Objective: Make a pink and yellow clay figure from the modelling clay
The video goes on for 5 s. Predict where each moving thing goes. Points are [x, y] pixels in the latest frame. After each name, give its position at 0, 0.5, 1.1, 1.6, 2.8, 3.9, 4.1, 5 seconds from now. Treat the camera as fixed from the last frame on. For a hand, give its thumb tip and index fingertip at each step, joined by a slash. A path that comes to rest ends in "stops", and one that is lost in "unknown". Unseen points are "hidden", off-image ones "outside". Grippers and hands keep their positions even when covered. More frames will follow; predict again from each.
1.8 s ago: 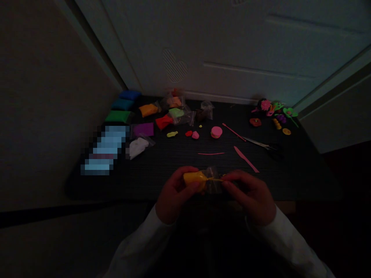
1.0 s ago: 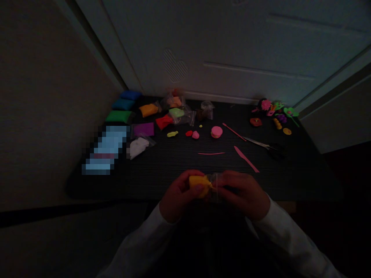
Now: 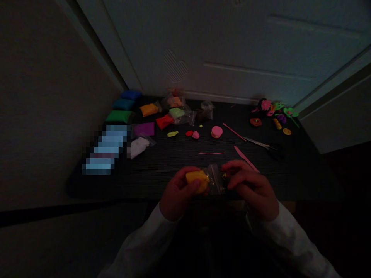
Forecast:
bag of yellow clay: [201, 181] [195, 179] [194, 178] [192, 178] [195, 170] [187, 168] [187, 168] [189, 171]
small golden-yellow clay bit: [224, 176] [225, 176] [225, 177] hidden [208, 188] [219, 184] [219, 181] hidden
left hand: [202, 180]/[198, 172] [197, 178]/[192, 171] [194, 177]/[191, 170] [193, 177]/[189, 170] [201, 173]/[195, 163] [193, 173]/[187, 162] stops
right hand: [233, 183]/[229, 189] [232, 176]/[225, 171] [231, 177]/[225, 171] [228, 176]/[225, 178] [223, 176]/[217, 169] [219, 186]/[218, 183] [222, 178]/[219, 180] [227, 170]/[223, 174]

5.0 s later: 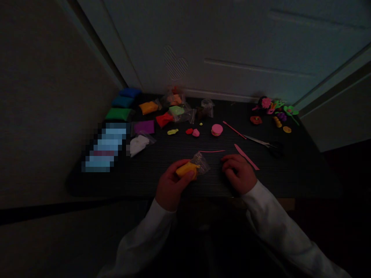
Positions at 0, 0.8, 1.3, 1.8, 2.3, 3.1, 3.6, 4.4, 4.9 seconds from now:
bag of yellow clay: [189, 168] [202, 178] [202, 176] [207, 178] [208, 184] [213, 177] [139, 106] [146, 102] [137, 103]
left hand: [193, 172]/[188, 161] [208, 184]/[205, 172] [207, 181]/[203, 168] [205, 186]/[208, 177] [202, 185]/[207, 184] [204, 177]/[208, 178] [138, 95]/[135, 95] [156, 94]/[153, 93] [213, 158]/[215, 156]
right hand: [227, 168]/[223, 172] [217, 173]/[214, 172] [220, 169]/[216, 167] [216, 181]/[213, 181] [219, 186]/[216, 184] [228, 177]/[230, 178] [242, 171]/[236, 168] [227, 167]/[228, 168] [228, 168]/[227, 163]

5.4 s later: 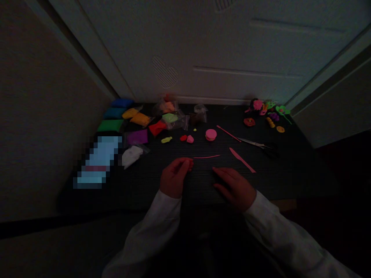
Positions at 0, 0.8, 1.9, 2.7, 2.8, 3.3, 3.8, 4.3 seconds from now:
left hand: [190, 161]/[192, 160] [178, 148]/[177, 140] unknown
right hand: [217, 186]/[212, 169] [220, 189]/[216, 171] [223, 184]/[218, 170] [227, 177]/[221, 169] [228, 174]/[222, 167] [234, 169]/[228, 162] [227, 124]/[224, 123] [204, 105]/[206, 104]

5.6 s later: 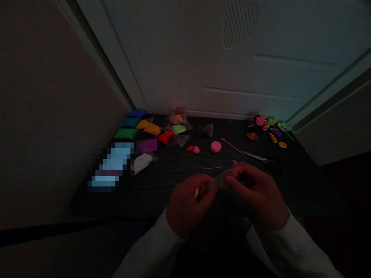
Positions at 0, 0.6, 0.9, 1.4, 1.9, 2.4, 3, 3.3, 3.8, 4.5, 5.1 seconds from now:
pale yellow clay lump: [197, 192] [206, 192] [209, 190] [218, 207] [222, 216] [223, 210] [219, 202] [217, 203] [219, 210] [220, 214] [216, 213]
clear plastic zip bag: [219, 182] [226, 185] [230, 189] [241, 195] [246, 204] [238, 205] [234, 199] [234, 199] [237, 212] [237, 212] [233, 209]
left hand: [215, 190]/[215, 186] [211, 196]/[210, 186] [204, 197]/[212, 184] [215, 219]/[212, 200] [216, 231]/[225, 216] [219, 220]/[224, 206] [214, 211]/[217, 199] [213, 210]/[217, 201] [212, 219]/[220, 210] [219, 228]/[225, 208] [221, 217]/[223, 211]
right hand: [227, 181]/[231, 182] [235, 185]/[232, 183] [240, 185]/[237, 183] [254, 200]/[255, 189] [264, 213]/[262, 195] [248, 216]/[236, 204] [245, 218]/[233, 209] [243, 204]/[244, 199] [258, 234]/[244, 223] [249, 233]/[243, 220] [246, 211]/[261, 205]

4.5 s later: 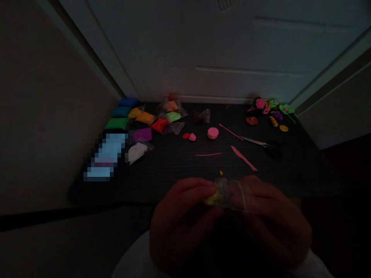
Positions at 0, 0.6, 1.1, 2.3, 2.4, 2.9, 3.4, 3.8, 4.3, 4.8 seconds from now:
pale yellow clay lump: [213, 198] [210, 198] [206, 184] [223, 192] [223, 191] [236, 187] [240, 178] [236, 171] [224, 184] [231, 190]
clear plastic zip bag: [230, 195] [227, 193] [215, 172] [210, 182] [208, 176] [218, 181] [215, 183] [215, 179] [211, 188] [204, 196]
left hand: [212, 211]/[218, 192] [216, 201]/[217, 195] [204, 179]/[202, 176] [201, 181]/[201, 175] [203, 183]/[202, 167] [202, 190]/[207, 173] [193, 185]/[193, 175] [190, 195]/[201, 188] [218, 206]/[211, 167] [221, 218]/[213, 178]
right hand: [243, 215]/[235, 203] [240, 194]/[255, 187] [244, 185]/[240, 178] [218, 202]/[217, 185] [219, 202]/[218, 185] [235, 195]/[233, 185] [245, 179]/[240, 176] [230, 176]/[232, 169] [217, 192]/[217, 180] [228, 202]/[220, 183]

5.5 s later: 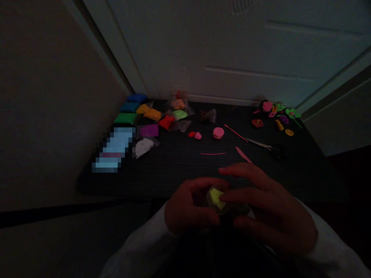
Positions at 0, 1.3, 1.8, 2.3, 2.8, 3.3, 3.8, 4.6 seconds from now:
pale yellow clay lump: [217, 198] hidden hidden hidden hidden hidden [218, 186] [214, 182]
clear plastic zip bag: [216, 200] [222, 199] [221, 187] [218, 185] [217, 186] [218, 189] [218, 188] [217, 185]
left hand: [222, 223]/[228, 186] [227, 216]/[237, 188] [215, 189]/[219, 186] [216, 188]/[219, 186] [214, 186]/[217, 185] [213, 185]/[216, 184] [211, 184]/[215, 183] [200, 180]/[202, 178]
right hand: [237, 224]/[221, 199] [227, 215]/[218, 208] [223, 198]/[215, 192] [225, 189]/[219, 185] [224, 188]/[218, 184] [224, 187]/[220, 186] [225, 184]/[223, 183] [232, 183]/[231, 179]

